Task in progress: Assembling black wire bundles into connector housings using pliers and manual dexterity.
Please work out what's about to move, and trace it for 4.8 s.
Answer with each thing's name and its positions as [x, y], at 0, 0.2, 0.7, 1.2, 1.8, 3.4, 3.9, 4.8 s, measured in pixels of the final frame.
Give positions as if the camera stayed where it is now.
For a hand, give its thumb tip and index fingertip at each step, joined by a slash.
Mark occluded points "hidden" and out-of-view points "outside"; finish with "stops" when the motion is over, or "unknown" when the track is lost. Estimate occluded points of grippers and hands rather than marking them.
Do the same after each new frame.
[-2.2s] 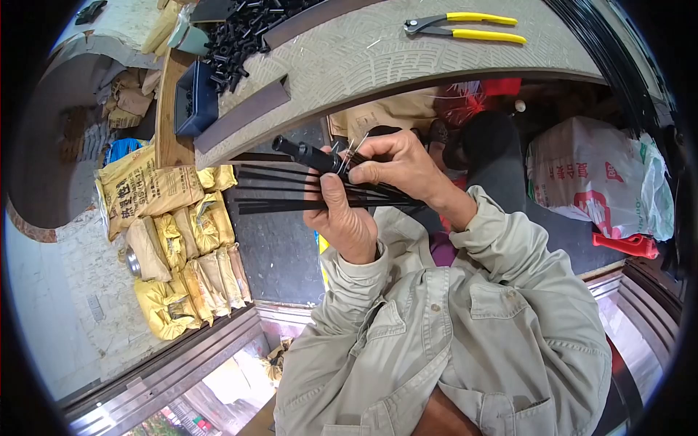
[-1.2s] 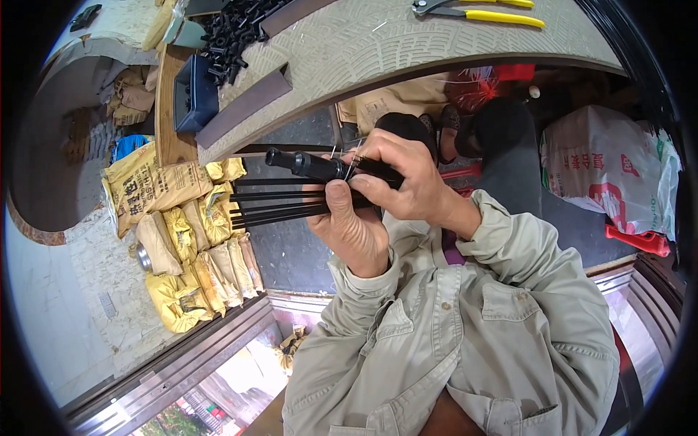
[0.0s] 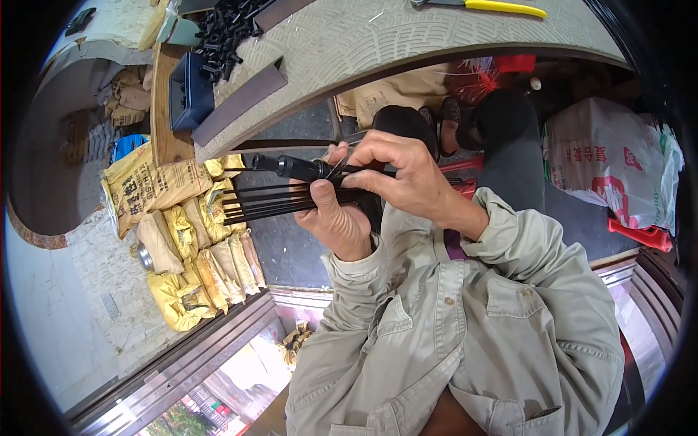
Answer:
yellow-handled pliers: [473, 4] [473, 4] [473, 4] [473, 4] [473, 4] outside [452, 67] [451, 95]
black rib bundle with tubular hub: [322, 183] [324, 181] [323, 181] [324, 184] [325, 183] [428, 154] [376, 176] [365, 175]
left hand: [320, 182]/[308, 156] [322, 182]/[314, 153] [307, 189]/[321, 155] [312, 196]/[331, 159] [314, 201]/[337, 157] [451, 154]/[438, 138] [406, 160]/[390, 155] [408, 153]/[391, 149]
right hand: [351, 181]/[356, 166] [354, 182]/[359, 170] [354, 188]/[359, 174] [357, 189]/[356, 175] [357, 186]/[371, 171] [488, 4]/outside [466, 132]/[464, 129] [478, 124]/[458, 96]

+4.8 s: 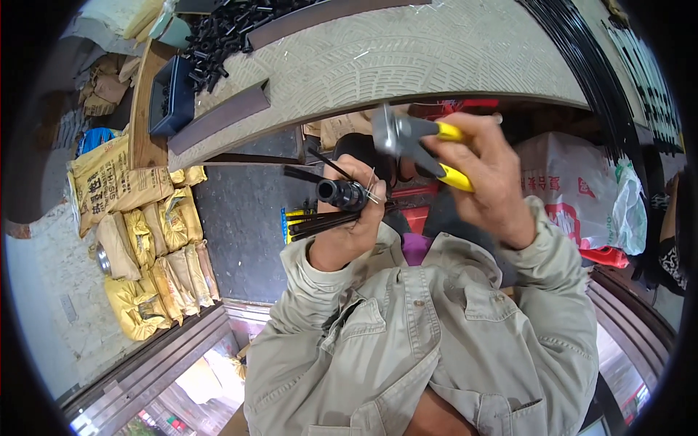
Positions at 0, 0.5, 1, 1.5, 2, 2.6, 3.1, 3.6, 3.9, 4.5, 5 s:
yellow-handled pliers: [428, 145] [449, 163] [442, 194] [452, 241] [455, 239] [455, 204] [426, 204] [422, 149] [399, 126] [398, 143] [435, 167]
black rib bundle with tubular hub: [340, 201] [351, 192] [364, 200] [371, 234] [377, 239] [382, 219] [368, 206] [335, 207] [336, 198] [328, 200] [327, 197]
left hand: [379, 184]/[366, 181] [388, 190]/[372, 178] [395, 203]/[377, 185] [410, 268]/[421, 216] [416, 281]/[425, 217] [424, 250]/[414, 194] [406, 239]/[394, 182] [394, 203]/[356, 151] [390, 189]/[351, 147] [376, 193]/[343, 143] [375, 189]/[347, 143]
right hand: [443, 165]/[431, 142] [457, 125]/[459, 129] [482, 182]/[475, 175] [496, 279]/[469, 223] [496, 254]/[479, 217] [492, 218]/[472, 191] [442, 214]/[438, 199] [395, 218]/[389, 172] [374, 200]/[382, 166] [413, 172]/[410, 154] [441, 164]/[427, 141]

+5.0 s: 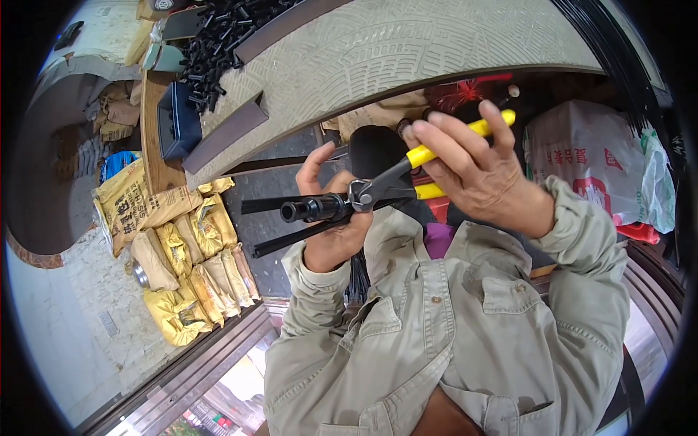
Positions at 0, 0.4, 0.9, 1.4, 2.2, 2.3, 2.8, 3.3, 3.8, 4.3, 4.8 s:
yellow-handled pliers: [420, 174] [443, 226] [434, 216] [417, 189] [387, 223] [391, 201] [395, 190] [391, 51] outside outside outside
black rib bundle with tubular hub: [325, 211] [330, 237] [331, 225] [325, 208] [309, 185] [304, 192] [295, 205] [276, 180] [281, 190] [268, 189] [268, 188]
left hand: [372, 196]/[336, 154] [382, 260]/[381, 179] [387, 255]/[389, 191] [342, 224]/[364, 175] [296, 204]/[356, 184] [288, 206]/[348, 176] [289, 222]/[337, 186] [265, 188]/[303, 147] [269, 196]/[314, 163] [256, 195]/[292, 162] [256, 194]/[293, 162]
right hand: [433, 165]/[410, 145] [480, 254]/[454, 229] [489, 244]/[454, 196] [460, 198]/[438, 174] [405, 254]/[413, 266] [408, 236]/[413, 234] [420, 211]/[416, 194] [388, 112]/[392, 100] outside outside outside

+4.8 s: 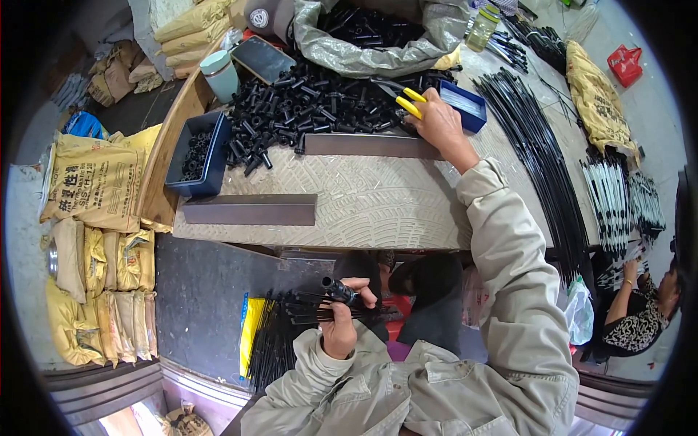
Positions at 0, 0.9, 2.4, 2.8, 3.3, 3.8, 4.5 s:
yellow-handled pliers: [404, 97] [406, 96] [489, 293] [442, 314] [449, 311] [434, 318] [462, 318]
black rib bundle with tubular hub: [338, 298] [328, 300] [416, 352] [370, 342] [390, 337] [390, 334] [407, 337]
left hand: [337, 303]/[361, 281] [327, 304]/[352, 281] [435, 360]/[431, 326] [379, 354]/[397, 314] [399, 350]/[412, 312] [404, 348]/[409, 305] [422, 351]/[425, 314]
right hand: [410, 119]/[416, 112] [414, 118]/[418, 110] [429, 344]/[440, 337] [456, 322]/[454, 312] [477, 311]/[465, 287] [467, 323]/[461, 311] [498, 328]/[487, 323]

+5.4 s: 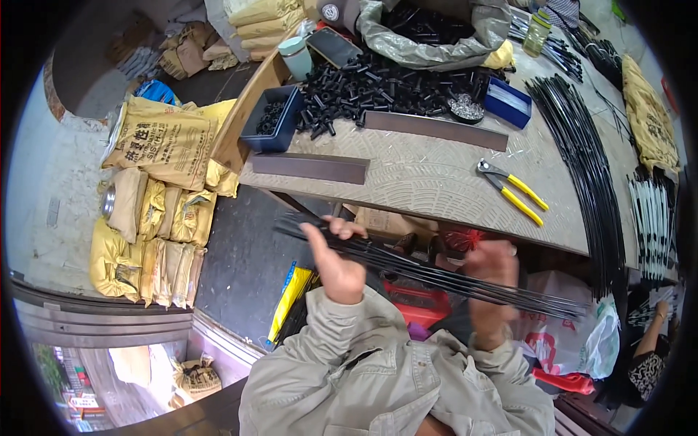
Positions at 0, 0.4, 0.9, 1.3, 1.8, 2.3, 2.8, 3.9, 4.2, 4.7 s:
black rib bundle with tubular hub: [420, 270] [456, 252] [468, 242] [432, 261] [356, 273] [332, 263] [433, 188] [515, 194] stops
small round black notched cap: hidden hidden hidden hidden hidden [270, 112] [435, 169] [523, 178] stops
left hand: [304, 227]/[332, 218] [454, 277]/[447, 233] [469, 246]/[469, 228] [429, 264]/[437, 254] [353, 282]/[365, 272] [328, 269]/[336, 262] [439, 196]/[437, 177] [521, 202]/[519, 189] stops
right hand: [491, 287]/[481, 259] [433, 262]/[435, 264] [472, 252]/[470, 230] [439, 264]/[443, 255] [262, 121]/[261, 120] [277, 115]/[276, 111] [447, 173]/[445, 166] [530, 183]/[529, 176] [533, 185]/[531, 179] [533, 180]/[529, 178]

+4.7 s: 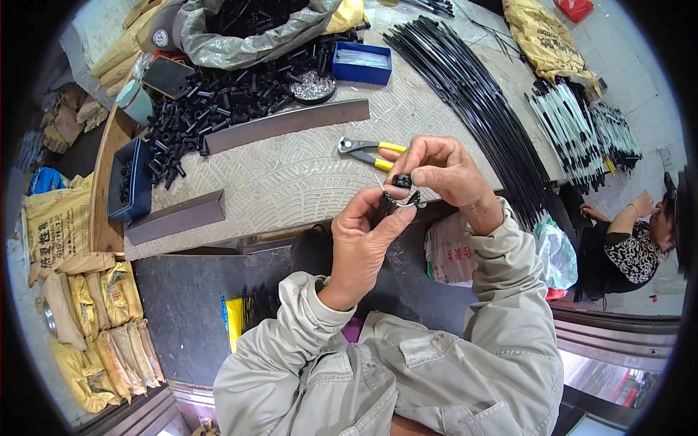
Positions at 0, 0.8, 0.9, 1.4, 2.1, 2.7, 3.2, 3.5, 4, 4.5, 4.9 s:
black rib bundle with tubular hub: [397, 206] [398, 208] [399, 208] [397, 218] [365, 276] [321, 326] [318, 310] [322, 303] [291, 290] [306, 323] [322, 333]
small round black notched cap: [401, 181] [400, 184] [402, 190] [403, 204] [363, 248] [315, 319] [304, 318] [305, 299] [281, 287] [283, 327] [308, 335]
left hand: [408, 211]/[400, 192] [407, 210]/[401, 192] [405, 215]/[399, 195] [392, 223]/[385, 199] [360, 270]/[349, 239] [309, 339]/[317, 309] [301, 332]/[303, 307] [304, 304]/[300, 288] [292, 295]/[276, 270] [307, 337]/[286, 312] [332, 351]/[326, 317]
right hand: [415, 178]/[409, 175] [415, 207]/[412, 180] [409, 213]/[413, 186] [411, 211]/[412, 199] [375, 270]/[374, 249] [324, 340]/[329, 313] [324, 319]/[321, 287] [318, 305]/[323, 285] [294, 296]/[291, 271] [314, 314]/[310, 305] [351, 293]/[341, 288]

